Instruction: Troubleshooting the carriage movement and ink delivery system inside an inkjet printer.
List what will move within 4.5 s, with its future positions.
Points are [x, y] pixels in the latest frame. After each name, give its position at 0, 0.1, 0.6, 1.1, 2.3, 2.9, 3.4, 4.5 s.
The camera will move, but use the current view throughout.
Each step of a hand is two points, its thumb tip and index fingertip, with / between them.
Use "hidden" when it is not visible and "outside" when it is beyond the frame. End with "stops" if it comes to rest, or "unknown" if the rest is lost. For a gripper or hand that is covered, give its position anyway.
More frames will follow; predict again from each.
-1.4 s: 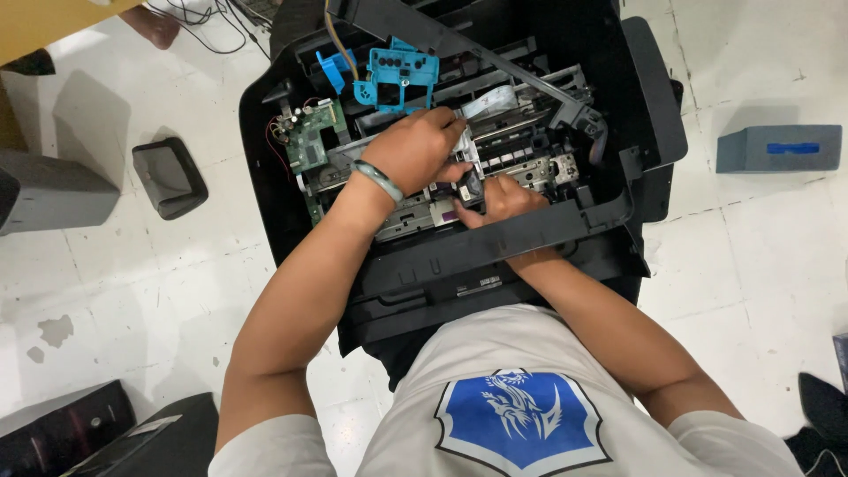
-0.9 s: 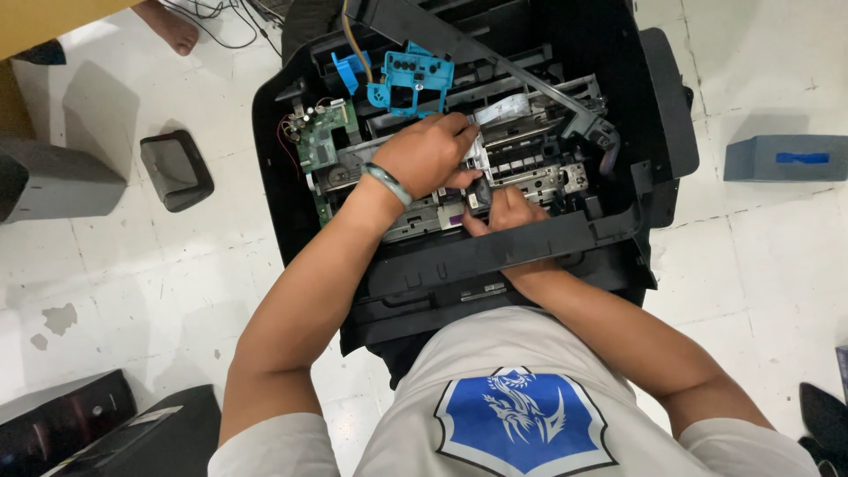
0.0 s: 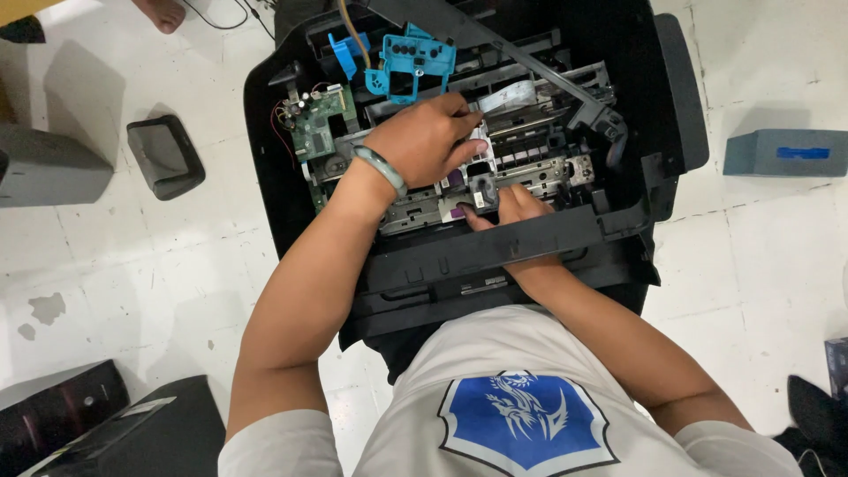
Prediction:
left hand: [482, 145]/[482, 119] [482, 147]/[482, 120] [481, 146]/[480, 123] [476, 148]/[477, 124] [449, 135]/[475, 114] [468, 175]/[473, 115] [465, 169]/[472, 124] [466, 162]/[473, 128]
right hand: [464, 210]/[498, 197] [462, 210]/[500, 203] [468, 208]/[502, 198] [463, 209]/[497, 193] [466, 209]/[495, 178] [464, 206]/[489, 192] [461, 213]/[481, 175] [491, 206]/[489, 190]

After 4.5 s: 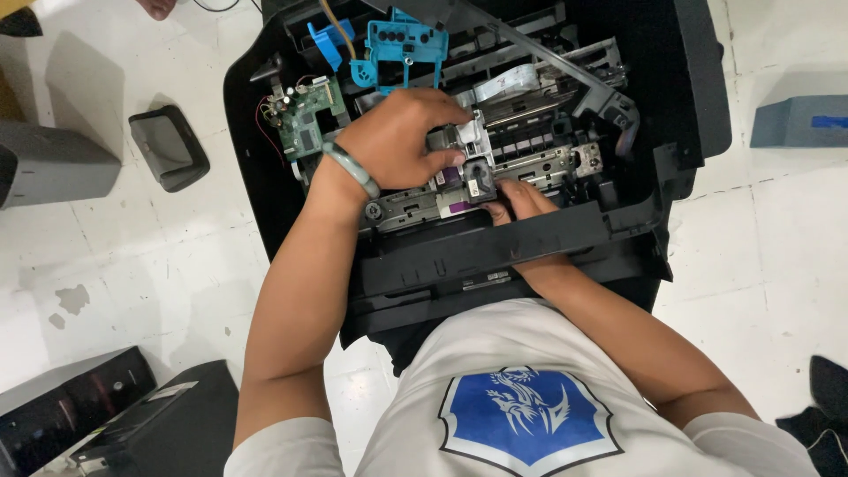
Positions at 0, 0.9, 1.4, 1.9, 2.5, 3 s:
right hand: [493, 201]/[490, 183] [485, 201]/[498, 174] [483, 195]/[487, 170] [489, 192]/[510, 168] [480, 198]/[485, 189] [484, 201]/[487, 185]

